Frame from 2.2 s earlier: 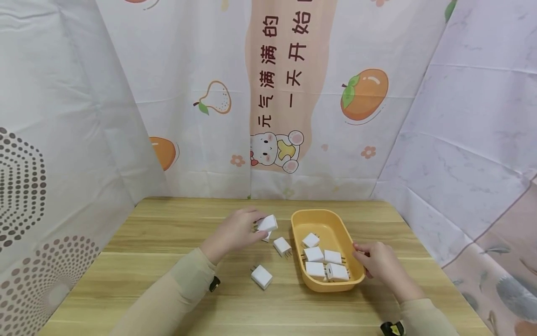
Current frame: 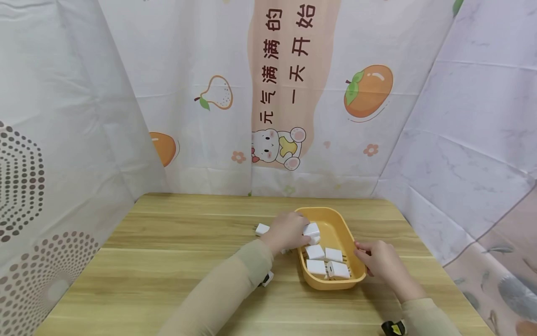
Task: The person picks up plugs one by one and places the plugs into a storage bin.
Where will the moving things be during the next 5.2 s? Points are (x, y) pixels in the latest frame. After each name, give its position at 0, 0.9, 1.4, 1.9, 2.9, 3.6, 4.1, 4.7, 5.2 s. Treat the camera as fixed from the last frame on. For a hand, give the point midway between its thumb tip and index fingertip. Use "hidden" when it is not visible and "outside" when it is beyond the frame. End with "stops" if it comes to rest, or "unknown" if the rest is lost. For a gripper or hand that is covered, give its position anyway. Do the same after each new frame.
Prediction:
left hand: (313, 238) (315, 240) (315, 236) (306, 238) (279, 246) (271, 252) (268, 263) (266, 274) (263, 277)

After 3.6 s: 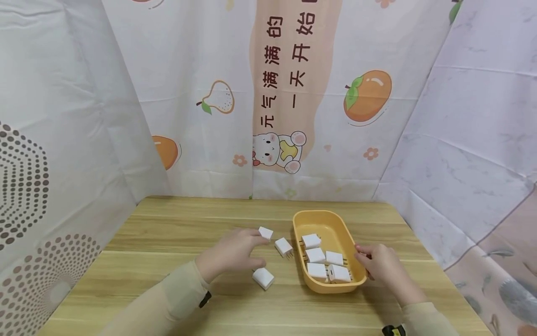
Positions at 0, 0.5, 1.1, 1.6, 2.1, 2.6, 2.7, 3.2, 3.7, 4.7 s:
white charger plug: (263, 277) (263, 277) (264, 278) (265, 278) (266, 278) (267, 278) (267, 278) (268, 276) (273, 258) (276, 245)
left hand: (272, 255) (269, 266) (266, 277) (263, 280) (266, 283) (266, 282) (267, 282) (268, 279) (281, 263) (284, 250)

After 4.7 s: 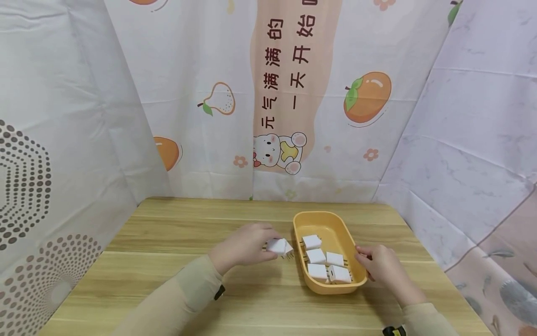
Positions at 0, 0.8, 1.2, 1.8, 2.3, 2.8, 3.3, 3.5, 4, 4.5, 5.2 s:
white charger plug: (276, 245) (304, 242) (319, 243) (329, 247) (330, 252) stops
left hand: (285, 250) (312, 247) (326, 248) (331, 255) (333, 256) (333, 258) (331, 252) (322, 244) (298, 231) (278, 226) (274, 229)

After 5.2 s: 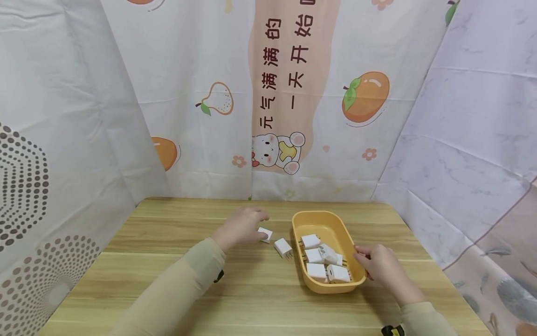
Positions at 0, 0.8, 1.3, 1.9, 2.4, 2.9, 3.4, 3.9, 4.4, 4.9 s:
white charger plug: (265, 234) (266, 234) (268, 235) (267, 236) (267, 236) (267, 235) (267, 235) (268, 235) (265, 228) (266, 218)
left hand: (273, 229) (272, 236) (271, 239) (268, 236) (267, 240) (267, 240) (268, 241) (267, 242) (270, 235) (273, 221)

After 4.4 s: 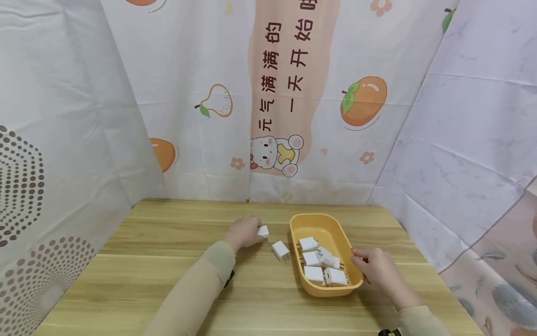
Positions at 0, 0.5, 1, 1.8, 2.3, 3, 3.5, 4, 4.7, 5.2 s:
white charger plug: (263, 231) (264, 221) (273, 225) (292, 225) (308, 230) (314, 238) stops
left hand: (267, 238) (270, 223) (281, 227) (299, 228) (314, 233) (318, 238) (315, 238) (313, 235) (293, 234) (278, 236)

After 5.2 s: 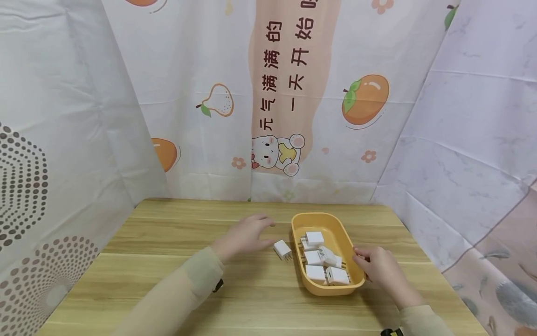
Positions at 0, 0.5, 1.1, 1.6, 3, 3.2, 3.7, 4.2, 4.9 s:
white charger plug: (282, 249) (282, 249) (282, 249) (284, 250) (281, 254) (281, 255) (278, 249) (278, 238) (279, 239)
left hand: (280, 235) (278, 237) (285, 246) (286, 252) (278, 259) (279, 260) (277, 256) (279, 243) (282, 246)

